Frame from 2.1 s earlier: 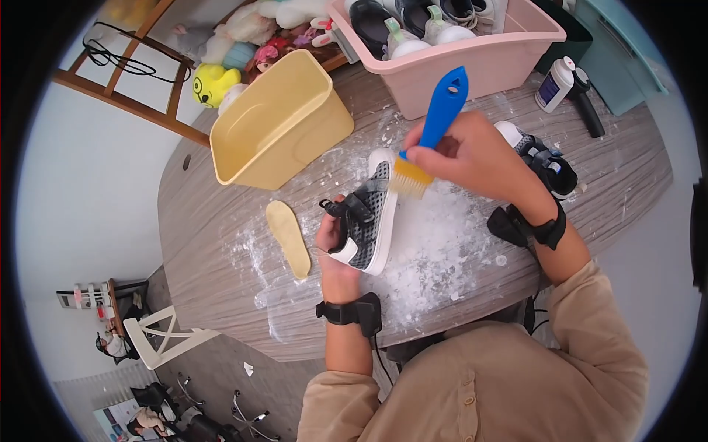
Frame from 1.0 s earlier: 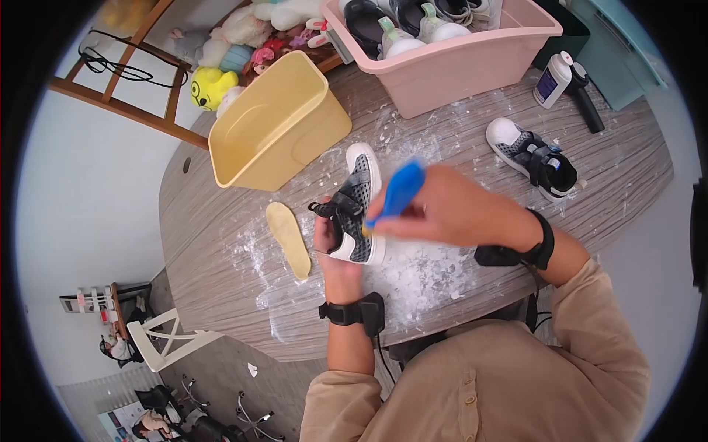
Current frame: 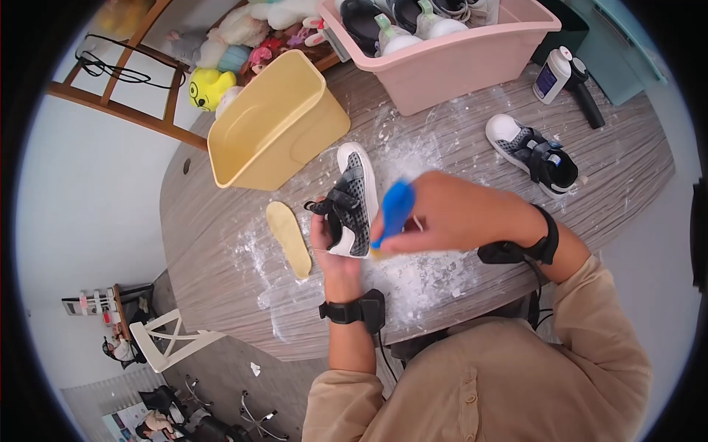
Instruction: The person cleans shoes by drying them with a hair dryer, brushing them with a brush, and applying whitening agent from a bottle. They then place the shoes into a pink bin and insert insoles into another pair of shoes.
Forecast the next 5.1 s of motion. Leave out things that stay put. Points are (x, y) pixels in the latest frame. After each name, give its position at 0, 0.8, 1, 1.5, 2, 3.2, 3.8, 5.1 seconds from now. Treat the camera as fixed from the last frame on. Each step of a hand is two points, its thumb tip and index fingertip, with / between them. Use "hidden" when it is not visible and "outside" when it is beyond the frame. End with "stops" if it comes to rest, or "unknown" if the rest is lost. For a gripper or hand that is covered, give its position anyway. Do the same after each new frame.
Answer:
black and white mesh sneaker: (351, 203) (361, 215) (366, 220) (378, 227) (383, 225) (392, 229) (400, 236) (398, 236)
blue-handled brush: (389, 221) (423, 108) (429, 120) (433, 108) (439, 97) (399, 146) (393, 151) (392, 141)
left hand: (318, 209)/(327, 196) (321, 208)/(340, 195) (328, 209)/(345, 196) (333, 214)/(353, 213) (351, 225)/(364, 221) (371, 236)/(382, 226) (385, 244)/(392, 233) (386, 244)/(393, 235)
right hand: (394, 250)/(388, 237) (409, 133)/(405, 123) (415, 134)/(411, 128) (420, 123)/(419, 121) (423, 115)/(430, 115) (391, 161)/(391, 145) (379, 166)/(387, 161) (378, 156)/(384, 146)

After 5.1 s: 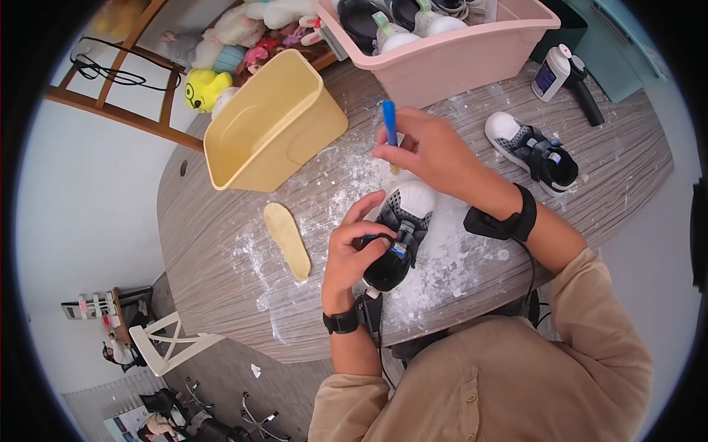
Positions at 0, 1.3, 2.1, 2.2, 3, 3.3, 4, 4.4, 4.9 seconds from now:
blue-handled brush: (392, 140) (407, 168) (399, 169) (398, 178) (410, 171) (409, 179) (418, 168) (420, 169) (414, 173)
left hand: (386, 245)/(393, 235) (379, 241)/(388, 228) (378, 240)/(387, 227) (377, 240)/(387, 227) (376, 237)/(386, 225) (376, 232)/(385, 224) (374, 230)/(385, 223) unknown
right hand: (377, 156)/(384, 145) (408, 187)/(403, 183) (401, 187)/(403, 182) (402, 191)/(405, 187) (419, 187)/(420, 181) (419, 195)/(419, 187) (425, 186)/(428, 178) stops

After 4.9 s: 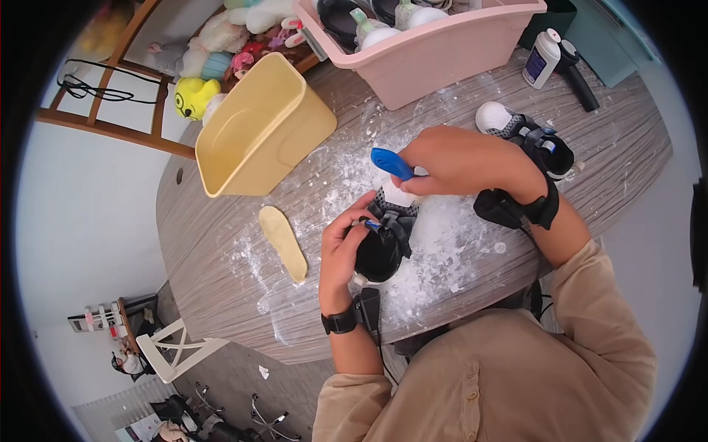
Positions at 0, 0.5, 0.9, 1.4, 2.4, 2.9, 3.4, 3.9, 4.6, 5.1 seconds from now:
black and white mesh sneaker: (387, 228) (386, 229) (385, 229) (367, 234) (363, 234) (363, 234) (365, 234) (380, 222) (382, 215) (357, 233)
blue-handled brush: (402, 170) (406, 168) (405, 163) (394, 155) (411, 142) (410, 145) (407, 138) (420, 117) (412, 99) (412, 96)
right hand: (410, 186)/(418, 178) (413, 187)/(420, 177) (409, 185)/(407, 180) (394, 178)/(389, 171) (410, 164)/(406, 160) (403, 173)/(398, 167) (403, 170)/(395, 165) (416, 138)/(414, 133) (402, 122)/(398, 121) (402, 115)/(401, 113)

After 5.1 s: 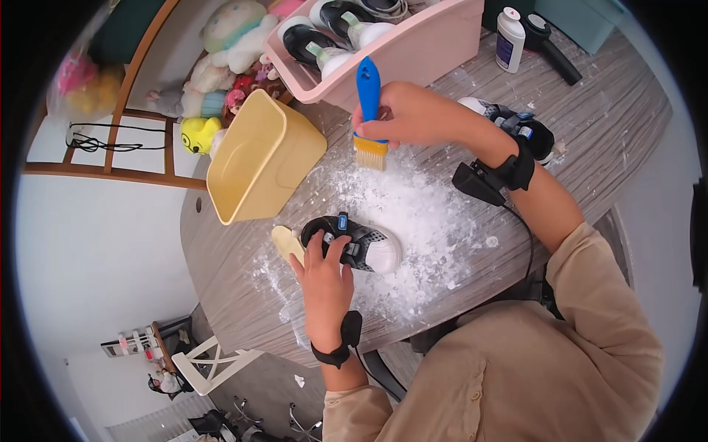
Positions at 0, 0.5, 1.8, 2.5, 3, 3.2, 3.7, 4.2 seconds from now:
black and white mesh sneaker: (351, 243) (356, 235) (329, 211) (337, 219) stops
blue-handled brush: (370, 116) (370, 150) (352, 161) (349, 199) (383, 265) (401, 284) (390, 273) (402, 286)
left hand: (347, 267)/(344, 237) (349, 217)/(340, 215) (317, 198)/(311, 197) (324, 209)/(318, 206) stops
right hand: (362, 136)/(364, 133) (370, 170)/(372, 165) (352, 193)/(346, 186) (351, 216)/(341, 206) (386, 270)/(366, 267) (402, 284)/(379, 283) (398, 272)/(369, 276) (409, 279)/(383, 282)

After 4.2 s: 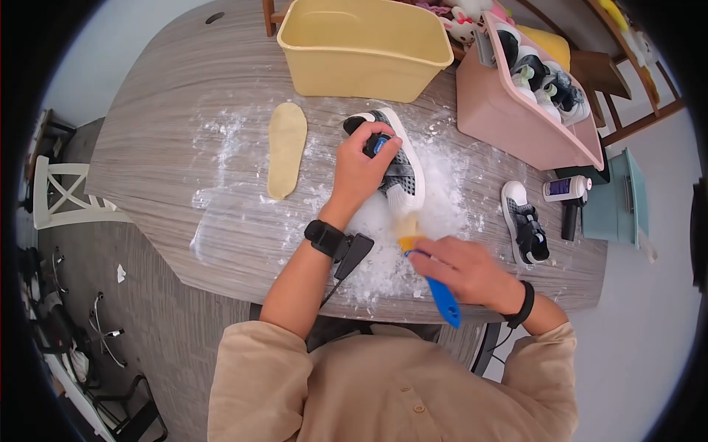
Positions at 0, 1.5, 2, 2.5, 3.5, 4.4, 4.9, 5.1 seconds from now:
black and white mesh sneaker: (392, 161) (399, 176) stops
blue-handled brush: (429, 271) (489, 163) (453, 177) (449, 92) (442, 93) (463, 138) (458, 113) (468, 151)
left hand: (398, 141)/(390, 135) (403, 152)/(385, 118) (389, 136)/(388, 128) stops
right hand: (432, 269)/(419, 255) (469, 168)/(466, 152) (446, 184)/(440, 176) (438, 87)/(436, 91) (432, 91)/(432, 97) (447, 145)/(445, 146) (446, 113)/(442, 117) (453, 144)/(450, 151)

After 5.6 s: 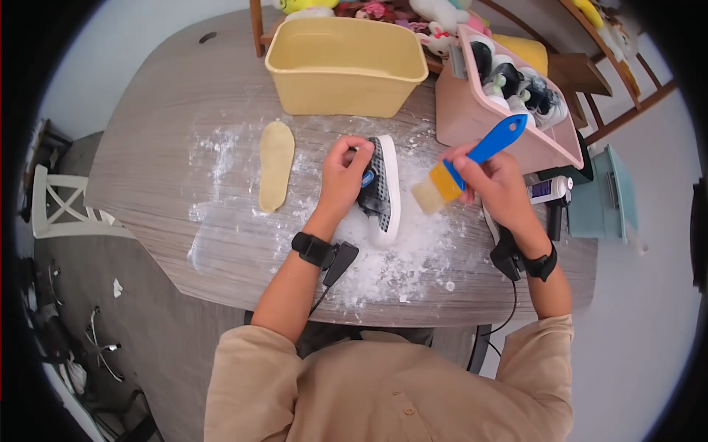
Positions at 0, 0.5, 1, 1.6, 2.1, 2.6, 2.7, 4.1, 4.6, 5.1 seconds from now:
black and white mesh sneaker: (378, 190) (413, 218) (420, 227) (441, 244) (442, 262) (434, 258) (441, 272) (418, 262) (435, 260) (422, 307)
blue-handled brush: (468, 164) (514, 152) (514, 180) (518, 186) (514, 190) (521, 208) (501, 205) (518, 251) (557, 226) (525, 240)
left hand: (372, 148)/(370, 146) (420, 188)/(419, 181) (425, 227)/(432, 222) (423, 273)/(443, 270) (430, 290)/(449, 295) (421, 290)/(437, 298) (431, 297)/(447, 304) (430, 212)/(433, 209) (420, 281)/(432, 281) (417, 342)/(430, 352)
right hand: (454, 163)/(446, 164) (504, 146)/(493, 145) (516, 171)/(500, 170) (521, 182)/(506, 186) (513, 189)/(499, 191) (524, 204)/(507, 205) (504, 205)/(488, 207) (512, 269)/(505, 256) (554, 237)/(535, 233) (522, 257)/(505, 250)

